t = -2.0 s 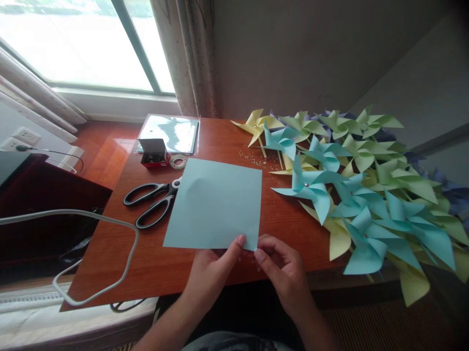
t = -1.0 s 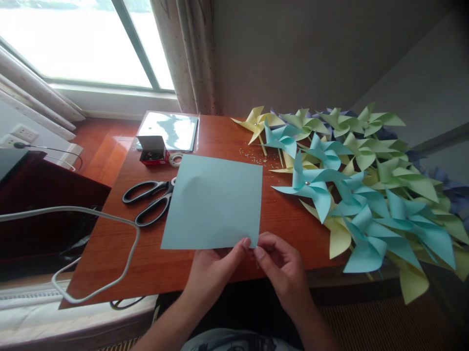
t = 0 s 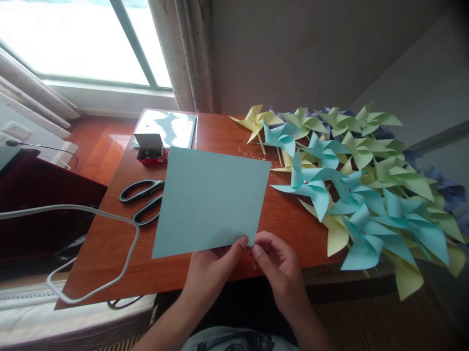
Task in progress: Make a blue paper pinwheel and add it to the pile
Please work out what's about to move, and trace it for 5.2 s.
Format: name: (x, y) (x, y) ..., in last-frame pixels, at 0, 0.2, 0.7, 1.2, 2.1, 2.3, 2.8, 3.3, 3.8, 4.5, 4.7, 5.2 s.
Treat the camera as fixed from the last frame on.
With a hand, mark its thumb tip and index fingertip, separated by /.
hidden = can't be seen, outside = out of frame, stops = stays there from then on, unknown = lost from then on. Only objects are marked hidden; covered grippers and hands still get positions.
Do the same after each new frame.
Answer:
light blue square paper sheet: (212, 201) (211, 201) (212, 200) (209, 207) (209, 204) (208, 204) (208, 205) (208, 202) (210, 202) (202, 203) (206, 202) (212, 202)

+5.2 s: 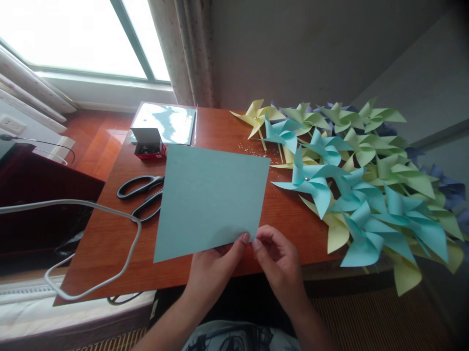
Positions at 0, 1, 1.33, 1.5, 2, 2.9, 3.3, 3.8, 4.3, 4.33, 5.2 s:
light blue square paper sheet: (212, 199) (213, 200) (219, 206) (211, 199) (212, 199) (211, 200) (212, 205) stops
left hand: (247, 235)/(247, 242) (246, 234)/(247, 242) (245, 239)/(243, 251) (244, 233)/(243, 242) (246, 232)/(246, 234) (243, 232)/(242, 236) (245, 237)/(247, 248) (242, 233)/(242, 240) stops

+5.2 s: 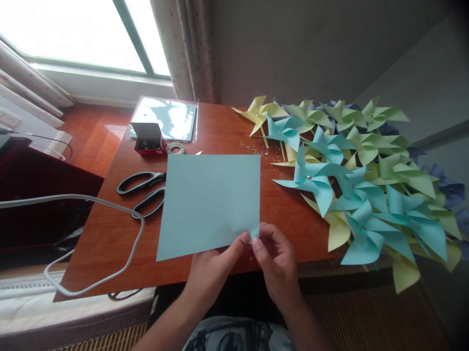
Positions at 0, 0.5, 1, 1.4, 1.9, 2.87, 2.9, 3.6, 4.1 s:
left hand: (244, 234)/(243, 238) (244, 234)/(243, 238) (244, 233)/(241, 238) (244, 231)/(243, 238) (243, 232)/(242, 241) (244, 236)/(245, 247) (244, 236)/(245, 248) (242, 232)/(242, 233) (245, 233)/(245, 240)

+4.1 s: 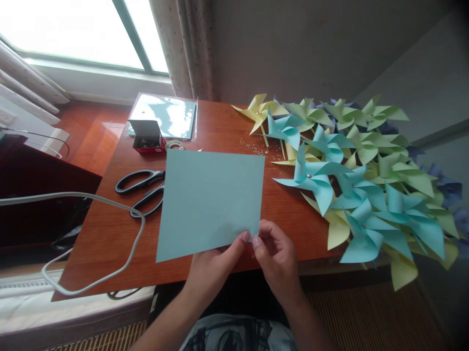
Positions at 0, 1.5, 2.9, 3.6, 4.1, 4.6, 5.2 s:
light blue square paper sheet: (212, 200) (209, 197) (210, 200) (207, 198) (200, 217) (202, 205) (203, 204)

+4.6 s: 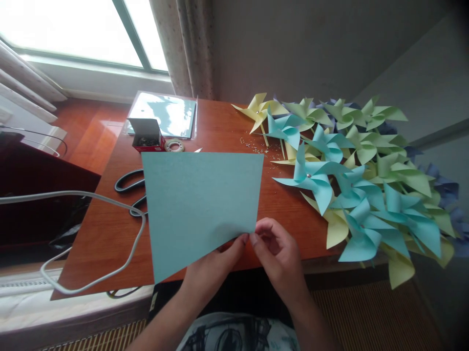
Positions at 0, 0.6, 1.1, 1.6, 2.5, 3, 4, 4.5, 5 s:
light blue square paper sheet: (202, 204) (203, 203) (203, 207) (197, 211) (213, 193) (215, 190) (214, 190) (214, 193) (207, 203)

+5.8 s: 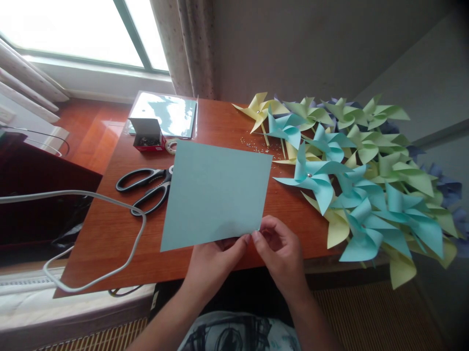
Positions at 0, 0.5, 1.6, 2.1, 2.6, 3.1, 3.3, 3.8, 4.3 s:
light blue square paper sheet: (217, 192) (224, 187) (230, 234) (234, 234) (230, 235) (232, 234) (236, 234) stops
left hand: (252, 233)/(249, 232) (254, 236)/(252, 241) (246, 285)/(244, 294) (247, 284)/(245, 294) (243, 288)/(241, 304) (248, 287)/(245, 302) stops
right hand: (253, 231)/(254, 236) (253, 231)/(252, 233) (253, 295)/(250, 298) (251, 290)/(249, 298) (253, 292)/(250, 301) (248, 287)/(243, 293) (247, 284)/(242, 291) stops

